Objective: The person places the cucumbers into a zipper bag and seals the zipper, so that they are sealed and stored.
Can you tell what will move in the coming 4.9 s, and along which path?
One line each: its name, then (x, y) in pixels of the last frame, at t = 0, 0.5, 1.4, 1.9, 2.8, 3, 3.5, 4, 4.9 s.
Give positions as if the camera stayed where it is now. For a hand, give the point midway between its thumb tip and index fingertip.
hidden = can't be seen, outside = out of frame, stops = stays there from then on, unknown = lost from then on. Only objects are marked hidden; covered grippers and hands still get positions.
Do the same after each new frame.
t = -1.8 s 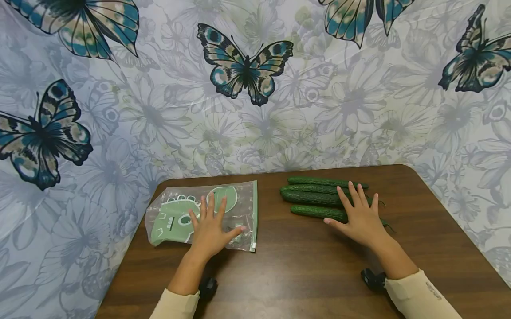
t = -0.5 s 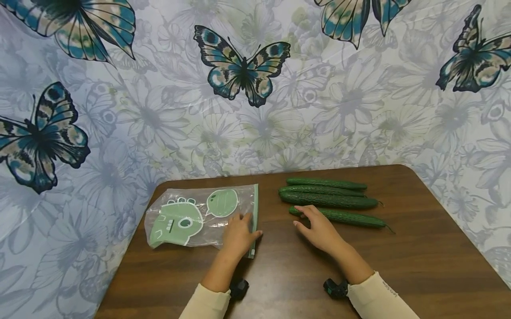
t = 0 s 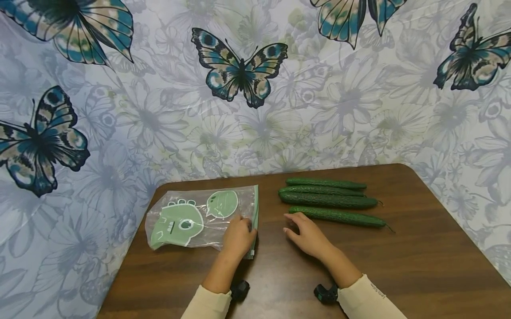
clear zipper bag with green dinosaur print: (204, 219) (218, 216) (216, 212) (215, 213) (212, 214) stops
left hand: (246, 229) (252, 226) (240, 213) stops
right hand: (277, 221) (263, 221) (260, 222) (260, 222) (274, 212) (280, 210) (298, 206) (316, 205) (346, 208)

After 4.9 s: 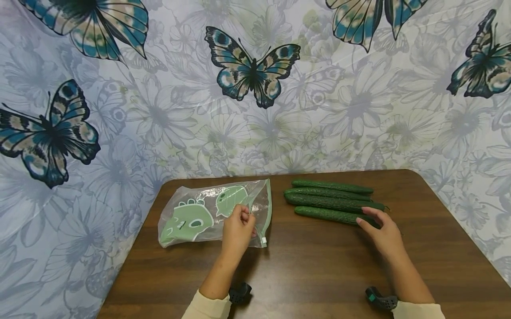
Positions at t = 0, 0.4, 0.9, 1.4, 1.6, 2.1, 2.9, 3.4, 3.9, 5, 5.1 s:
long green cucumber: (343, 217) (343, 217) (342, 217) (343, 217) (344, 218) (337, 220) (313, 216) (301, 218) (288, 218) (268, 219) (267, 219)
left hand: (245, 215) (245, 215) (246, 216) (247, 216) (247, 216) (248, 216) (250, 217) (251, 217) (253, 218) stops
right hand: (353, 212) (361, 213) (360, 220) (359, 222) (361, 223) (355, 223) (332, 219) (319, 218) (308, 218) (285, 217) (284, 217)

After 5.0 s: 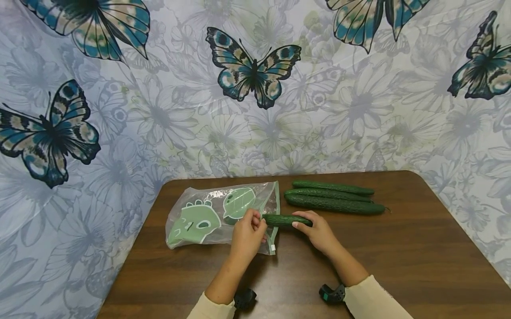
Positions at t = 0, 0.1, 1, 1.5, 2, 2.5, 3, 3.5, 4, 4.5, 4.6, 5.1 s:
long green cucumber: (268, 220) (267, 220) (249, 220) (238, 223) (238, 224) (238, 224) (235, 222) (229, 234) stops
right hand: (286, 218) (285, 218) (271, 217) (265, 218) (265, 222) (265, 224) (261, 223) (261, 231) (261, 231) (264, 220) (266, 218) (285, 207)

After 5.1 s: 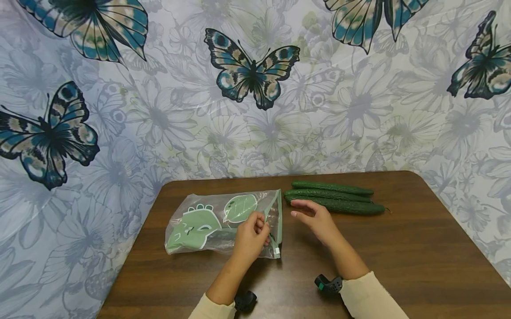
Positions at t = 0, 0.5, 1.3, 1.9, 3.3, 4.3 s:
thick dark green cucumber: (335, 206) (335, 206) (335, 206) (335, 205) (334, 210) (327, 221)
right hand: (285, 207) (310, 201) (348, 194) (355, 200) (352, 216) (349, 224)

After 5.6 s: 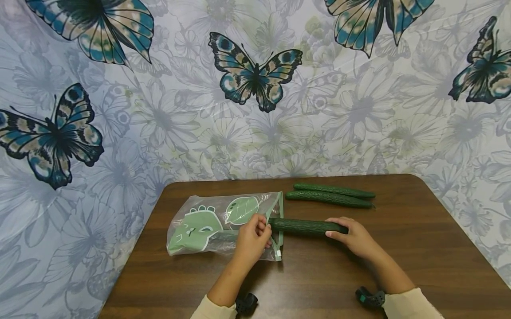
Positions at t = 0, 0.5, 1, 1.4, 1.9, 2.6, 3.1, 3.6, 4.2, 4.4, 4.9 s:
thick dark green cucumber: hidden (288, 227) (276, 227) (267, 226) (262, 226) (270, 224) (261, 223) (248, 223) (238, 226) stops

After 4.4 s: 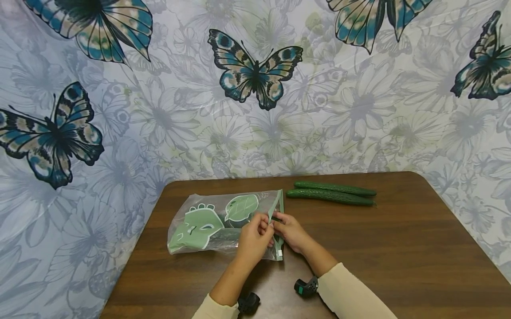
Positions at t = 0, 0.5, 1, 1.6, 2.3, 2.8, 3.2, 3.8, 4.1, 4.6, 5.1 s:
right hand: (263, 218) (263, 219) (263, 221) (270, 211) (290, 202) (309, 197) (324, 197) (344, 196) (354, 195) (358, 197) (351, 201)

